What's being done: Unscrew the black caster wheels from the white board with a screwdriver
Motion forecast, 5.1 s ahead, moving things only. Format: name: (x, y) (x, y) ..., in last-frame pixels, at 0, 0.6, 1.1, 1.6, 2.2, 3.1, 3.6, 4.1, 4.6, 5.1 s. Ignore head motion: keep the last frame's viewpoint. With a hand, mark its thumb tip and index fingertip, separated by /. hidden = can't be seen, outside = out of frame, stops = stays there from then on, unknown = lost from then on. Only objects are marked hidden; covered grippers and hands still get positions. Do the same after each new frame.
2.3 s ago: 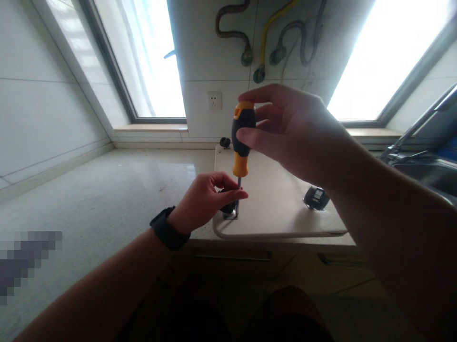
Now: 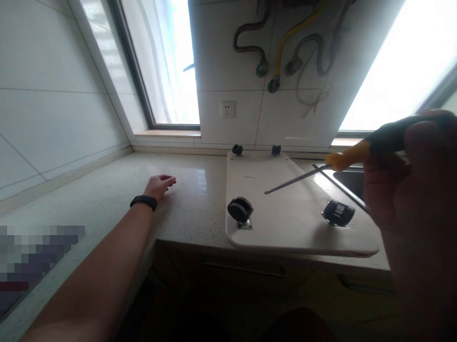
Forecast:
orange and black screwdriver: hidden hidden hidden hidden (292, 165) (243, 156) (241, 157) (240, 157) (235, 156) (238, 160)
black caster wheel: (240, 210) (240, 210) (240, 210) (240, 210) (240, 209) (216, 202) (216, 201) (215, 201) (215, 200) (212, 205)
left hand: (177, 179)/(176, 181) (174, 185)/(173, 183) (174, 184)/(175, 181) (215, 170)/(220, 171) (249, 227)/(250, 213) (225, 217)/(222, 204) (225, 217)/(219, 204) (225, 217)/(219, 204) (225, 220)/(226, 202) (237, 190)/(244, 186)

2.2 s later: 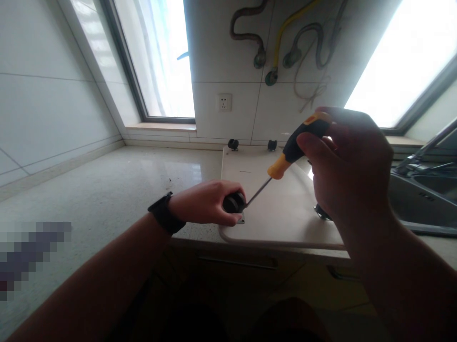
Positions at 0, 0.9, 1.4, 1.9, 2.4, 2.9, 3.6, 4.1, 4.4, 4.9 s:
orange and black screwdriver: (288, 157) (237, 147) (235, 148) (234, 148) (228, 148) (231, 152) (227, 151) (224, 150) (221, 148) (220, 147)
black caster wheel: (234, 203) (211, 196) (210, 196) (209, 196) (208, 194) (205, 199) stops
left hand: (242, 221)/(244, 207) (218, 212)/(215, 199) (218, 211)/(212, 198) (218, 212)/(212, 198) (218, 214)/(219, 196) (231, 184)/(238, 179) (231, 185)/(232, 182) (230, 183)/(226, 181) (230, 183)/(223, 181) (226, 183)/(234, 181)
right hand: (295, 142)/(318, 118) (237, 136)/(247, 111) (233, 137)/(243, 112) (233, 135)/(242, 111) (219, 138)/(235, 114) (215, 125)/(240, 117) (212, 128)/(235, 119) (211, 122)/(211, 116) (208, 132)/(210, 108) (212, 129)/(213, 108)

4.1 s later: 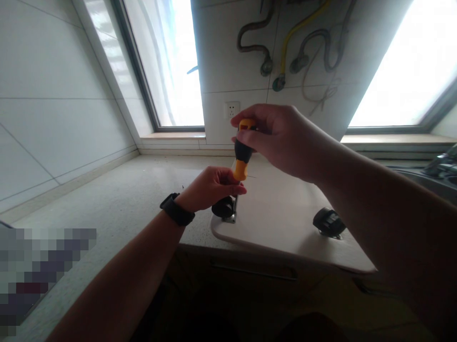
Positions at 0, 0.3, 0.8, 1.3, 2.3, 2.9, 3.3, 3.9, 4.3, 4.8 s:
left hand: (246, 191)/(241, 189) (247, 191)/(238, 188) (243, 191)/(251, 188) (246, 191)/(247, 187) (248, 194)/(234, 188) (242, 192)/(247, 194) (247, 195)/(245, 193) (243, 192)/(248, 187) (249, 195)/(236, 191) (242, 190)/(248, 186)
right hand: (230, 135)/(228, 128) (226, 144)/(227, 121) (232, 142)/(231, 122) (236, 139)/(236, 124) (230, 149)/(227, 123) (236, 147)/(224, 117) (224, 148)/(231, 123) (235, 147)/(226, 122) (224, 151)/(230, 119) (239, 145)/(237, 117)

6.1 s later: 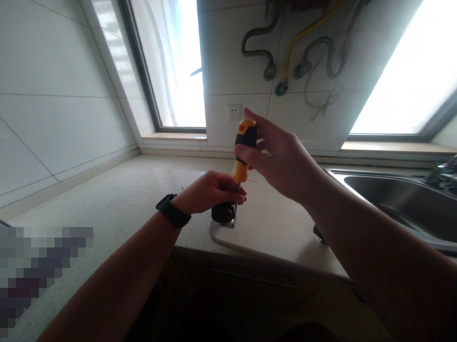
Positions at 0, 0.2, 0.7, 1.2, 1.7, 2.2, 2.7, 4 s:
left hand: (247, 200)/(247, 197) (248, 200)/(242, 196) (249, 201)/(243, 195) (246, 199)/(244, 194) (247, 200)/(237, 197) (248, 199)/(236, 196) (245, 199)/(248, 199) (249, 201)/(233, 197)
right hand: (234, 151)/(240, 115) (233, 154)/(238, 129) (242, 153)/(245, 125) (244, 153)/(245, 126) (234, 152)/(242, 123) (236, 150)/(239, 117) (245, 143)/(243, 116) (238, 149)/(237, 115)

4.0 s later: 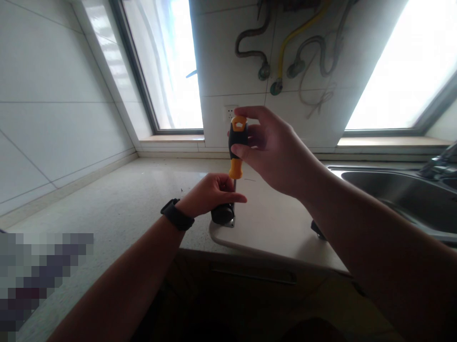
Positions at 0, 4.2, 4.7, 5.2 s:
orange and black screwdriver: (237, 155) hidden hidden outside
white board with casters: (274, 210) (274, 198) (287, 207) (310, 220)
left hand: (247, 200)/(232, 197) (228, 188)/(228, 195) unknown

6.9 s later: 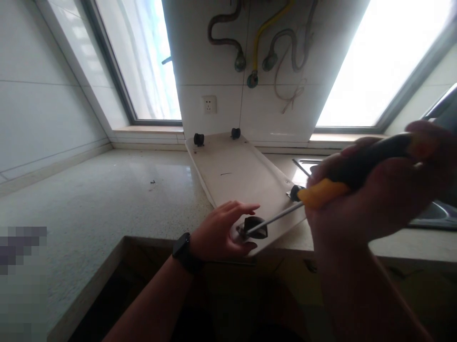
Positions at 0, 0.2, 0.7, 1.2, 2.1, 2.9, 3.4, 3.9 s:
orange and black screwdriver: hidden (289, 184) (268, 196) (260, 194) (270, 195) (259, 191) stops
white board with casters: (239, 182) (237, 181) (232, 182) (231, 182) (231, 183) (226, 187) stops
left hand: (254, 247)/(261, 209) (252, 250)/(254, 202) (253, 245)/(251, 212) (256, 240)/(252, 212) (256, 241)/(252, 214) (258, 222)/(250, 213) (255, 220)/(261, 209) (261, 219)/(254, 214)

